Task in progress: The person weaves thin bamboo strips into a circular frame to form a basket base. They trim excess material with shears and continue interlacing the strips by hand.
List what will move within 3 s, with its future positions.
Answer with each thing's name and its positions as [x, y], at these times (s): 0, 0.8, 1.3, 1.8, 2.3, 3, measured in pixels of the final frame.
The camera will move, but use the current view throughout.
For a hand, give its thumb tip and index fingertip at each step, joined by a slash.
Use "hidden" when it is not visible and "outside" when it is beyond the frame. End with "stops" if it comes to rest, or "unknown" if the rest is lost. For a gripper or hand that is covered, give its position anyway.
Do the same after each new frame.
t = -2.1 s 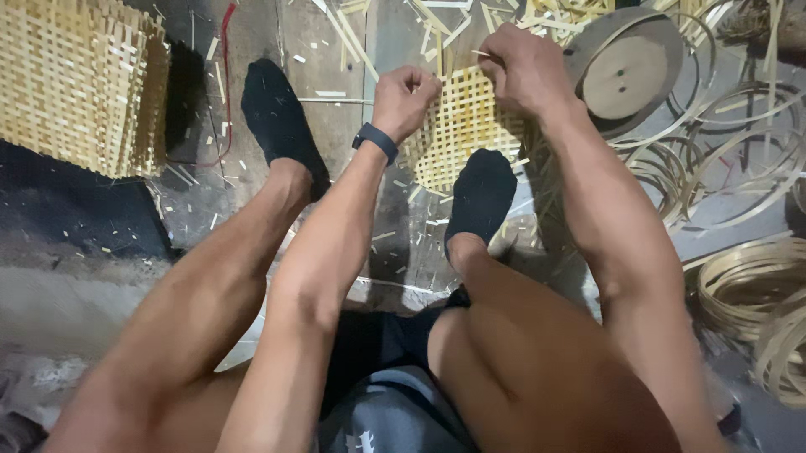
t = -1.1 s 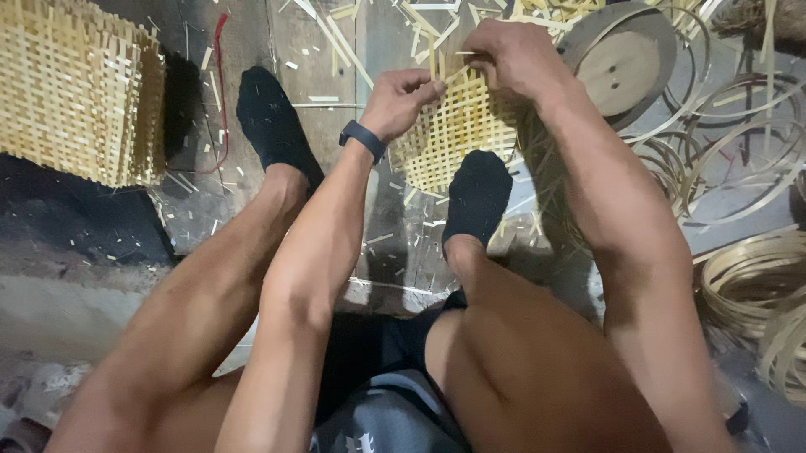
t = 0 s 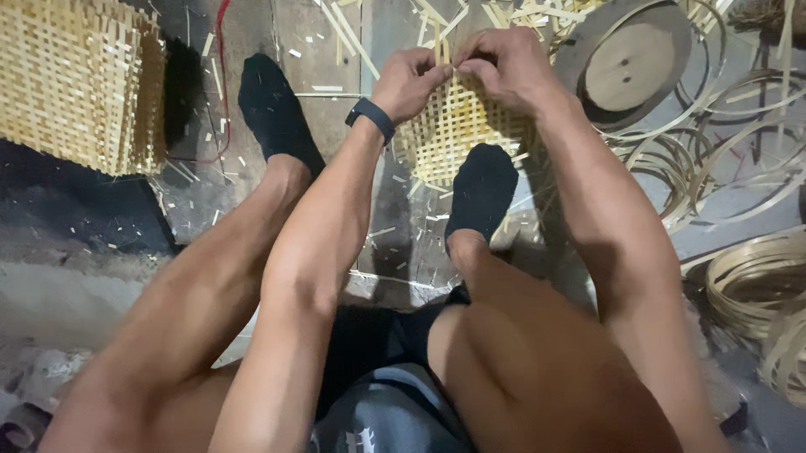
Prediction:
thin bamboo strip: [455, 67] [466, 26] [454, 27] [453, 28] [450, 29] [448, 37]
right hand: [466, 65]/[463, 58] [463, 44]/[460, 42] [448, 40]/[452, 43] [451, 43]/[447, 42] [447, 49]/[447, 46] [454, 54]/[451, 47]

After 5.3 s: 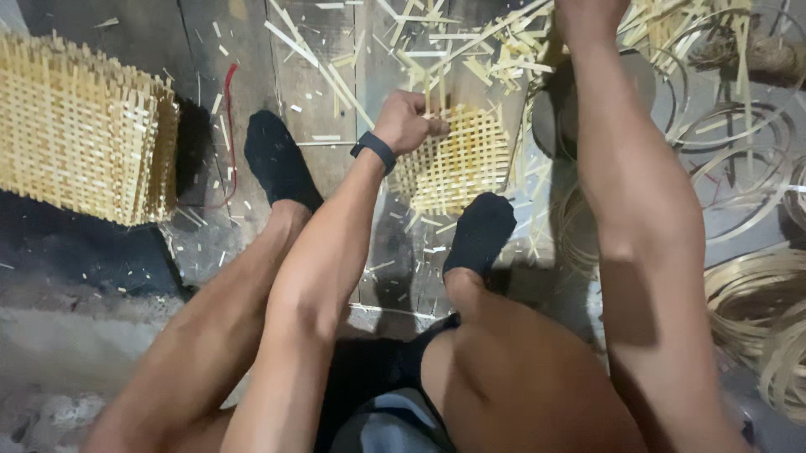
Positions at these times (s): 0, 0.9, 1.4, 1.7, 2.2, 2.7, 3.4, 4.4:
short bamboo strip: hidden hidden hidden outside [519, 65] [457, 107] [455, 114] [453, 81]
left hand: [445, 129]/[421, 124] [444, 120]/[444, 107] [445, 125]/[443, 112] [445, 127]/[444, 111] [441, 129]/[444, 115] [446, 130]/[440, 120] [443, 129]/[433, 126] [447, 127]/[445, 114]

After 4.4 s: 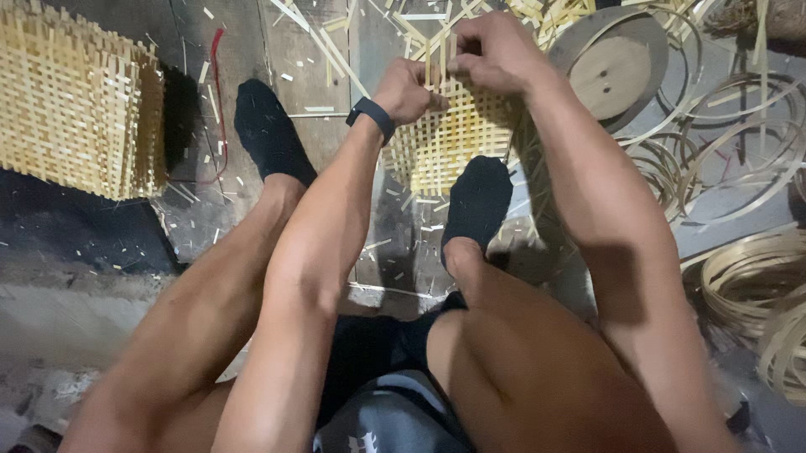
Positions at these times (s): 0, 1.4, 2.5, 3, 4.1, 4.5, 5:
short bamboo strip: [453, 53] [444, 65] [451, 72] [450, 71] hidden hidden hidden
left hand: [445, 104]/[444, 90] [449, 113]/[441, 98] [454, 109]/[438, 102] [447, 110]/[446, 97] [444, 74]/[434, 86] [438, 77]/[435, 81] [433, 103]/[429, 90]
right hand: [454, 63]/[455, 54] [456, 78]/[455, 74] [456, 85]/[459, 71] [460, 81]/[462, 69] outside outside [334, 5]/outside

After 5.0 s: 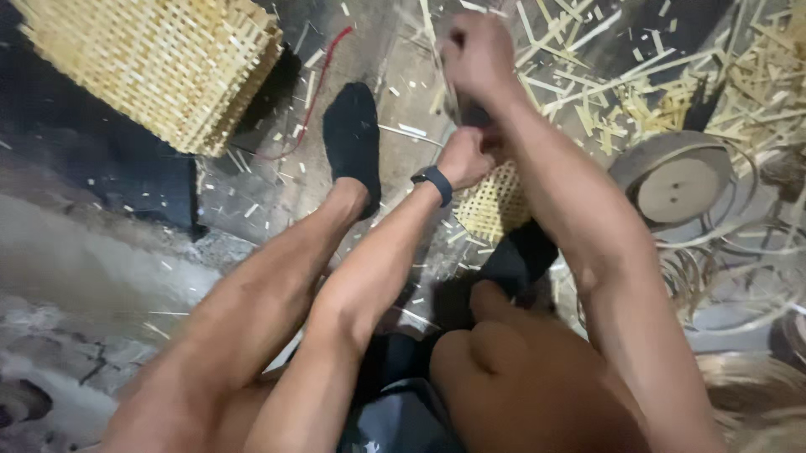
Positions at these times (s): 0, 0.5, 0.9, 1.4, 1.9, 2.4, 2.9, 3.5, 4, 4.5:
round woven bamboo base: [496, 196] [513, 194] stops
left hand: [503, 157]/[502, 143] [500, 160]/[503, 145] [494, 165]/[493, 154] [494, 165]/[492, 155] [490, 164]/[492, 151] [495, 158]/[496, 148] [494, 157]/[495, 144] [484, 167]/[480, 139] [488, 168]/[477, 142] [492, 164]/[490, 143]
right hand: [452, 42]/[454, 38] [530, 137]/[533, 135] [523, 145]/[525, 143] [516, 144]/[518, 142] [508, 145]/[516, 141] [505, 143]/[513, 140] [505, 142]/[515, 141] [508, 153]/[512, 145] [508, 150]/[509, 146] [518, 132]/[523, 132]

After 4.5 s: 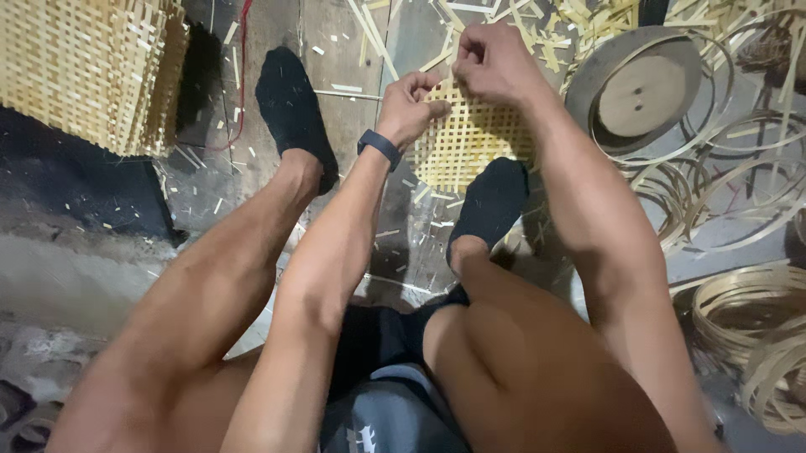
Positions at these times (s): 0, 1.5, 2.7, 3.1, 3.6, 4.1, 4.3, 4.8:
right hand: [460, 64]/[466, 63] [489, 14]/[489, 23] [473, 71]/[473, 66] [469, 67]/[457, 64] [458, 67]/[450, 54] [444, 65]/[437, 51] [452, 69]/[439, 50] [450, 73]/[440, 45]

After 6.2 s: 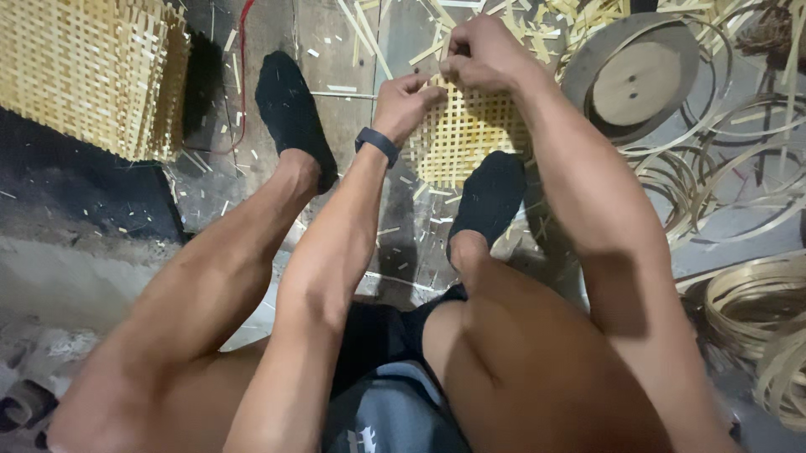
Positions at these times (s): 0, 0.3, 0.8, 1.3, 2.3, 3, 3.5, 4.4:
left hand: [436, 94]/[439, 87] [437, 98]/[439, 85] [439, 77]/[444, 78] [436, 70]/[435, 71] [443, 73]/[443, 71] [434, 100]/[435, 82] [449, 98]/[438, 94] [462, 87]/[465, 79]
right hand: [448, 65]/[453, 62] [446, 65]/[452, 61] [560, 4]/[561, 3] [554, 23]/[551, 31] [473, 86]/[473, 83] [448, 55]/[450, 52] outside outside

